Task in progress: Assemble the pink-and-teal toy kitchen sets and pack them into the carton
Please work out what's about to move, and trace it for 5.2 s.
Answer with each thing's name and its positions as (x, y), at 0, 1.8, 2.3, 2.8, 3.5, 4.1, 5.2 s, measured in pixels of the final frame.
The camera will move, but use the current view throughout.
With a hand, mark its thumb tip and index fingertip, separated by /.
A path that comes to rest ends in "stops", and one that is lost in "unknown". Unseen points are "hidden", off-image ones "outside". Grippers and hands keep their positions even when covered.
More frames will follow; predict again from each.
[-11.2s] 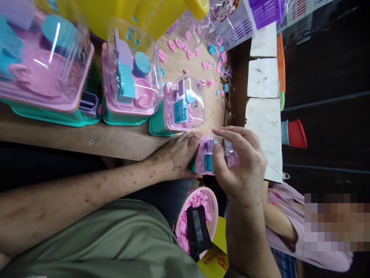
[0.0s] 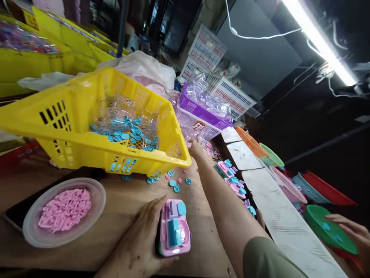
pink-and-teal toy kitchen set: (174, 228) hidden (176, 216) (177, 217) (178, 215) (180, 215) hidden
clear plastic cover: hidden (196, 193) (192, 213) (192, 216) (185, 223) (187, 223) hidden

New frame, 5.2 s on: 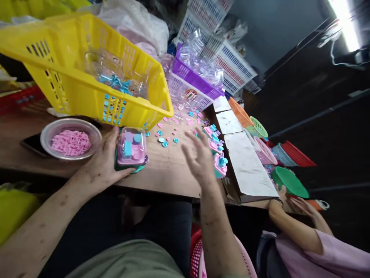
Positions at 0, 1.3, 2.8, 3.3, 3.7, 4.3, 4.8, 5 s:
pink-and-teal toy kitchen set: (220, 165) (177, 173) (178, 169) (177, 168) (176, 168) (176, 168) (160, 164) (149, 151)
clear plastic cover: hidden (190, 115) (184, 164) (183, 162) (183, 164) (182, 165) (161, 158) (151, 144)
right hand: (183, 147)/(185, 134) (187, 123)/(187, 109) (170, 153)/(162, 152) (170, 160)/(167, 145) (172, 159)/(167, 150) (172, 157)/(167, 150) (181, 142)/(180, 128) (206, 137)/(214, 133)

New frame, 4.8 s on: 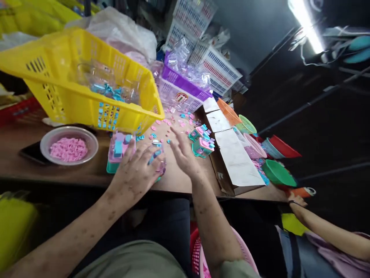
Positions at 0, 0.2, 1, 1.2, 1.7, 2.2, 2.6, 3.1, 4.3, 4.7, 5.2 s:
pink-and-teal toy kitchen set: (156, 164) (145, 152) (140, 153) stops
clear plastic cover: (157, 158) (147, 146) (142, 146) stops
pink-and-teal toy kitchen set: (203, 147) (201, 143) (180, 172) (181, 172) (179, 170) (180, 167) (179, 167) (179, 167) (163, 158) (164, 154) (164, 154)
clear plastic cover: hidden hidden (175, 113) (179, 116) (181, 127) (191, 157) (189, 155) (183, 163) (165, 153) (166, 148) (166, 148)
pink-and-teal toy kitchen set: (198, 134) (198, 134) (198, 134) (198, 134) (198, 134) (198, 134) (198, 134) (198, 134) (198, 134) (199, 135) (191, 183)
left hand: (157, 168)/(168, 154) (151, 160)/(164, 146) (184, 191)/(179, 151) (184, 191)/(179, 150) (184, 188)/(179, 150) (184, 186)/(176, 149) (185, 187)/(173, 147) (185, 187)/(175, 151) (179, 181)/(188, 168) (181, 189)/(192, 181) (190, 198)/(186, 159)
right hand: (174, 141)/(173, 129) (198, 137)/(205, 133) (175, 118)/(180, 111) (179, 120)/(182, 111) (178, 134)/(181, 123) (183, 156)/(186, 146) (185, 166)/(178, 148) (178, 162)/(174, 150) unknown

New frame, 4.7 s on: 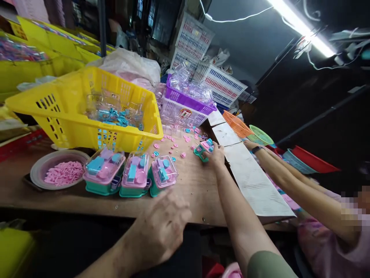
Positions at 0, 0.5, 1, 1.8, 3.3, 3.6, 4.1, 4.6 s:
pink-and-teal toy kitchen set: (205, 150) (197, 208) (203, 211) (198, 205) (200, 203) (199, 206) stops
clear plastic cover: hidden hidden hidden (198, 182) (201, 202) stops
left hand: (179, 221)/(191, 212) (195, 230)/(188, 181) (193, 227)/(191, 185) (197, 230)/(190, 184) (198, 229)/(190, 186) stops
right hand: (202, 143)/(208, 142) (209, 190)/(205, 174) (173, 132)/(179, 132) (201, 174)/(200, 169) (191, 190)/(189, 182) (188, 193)/(185, 185) (191, 190)/(188, 186) (189, 189)/(186, 186)

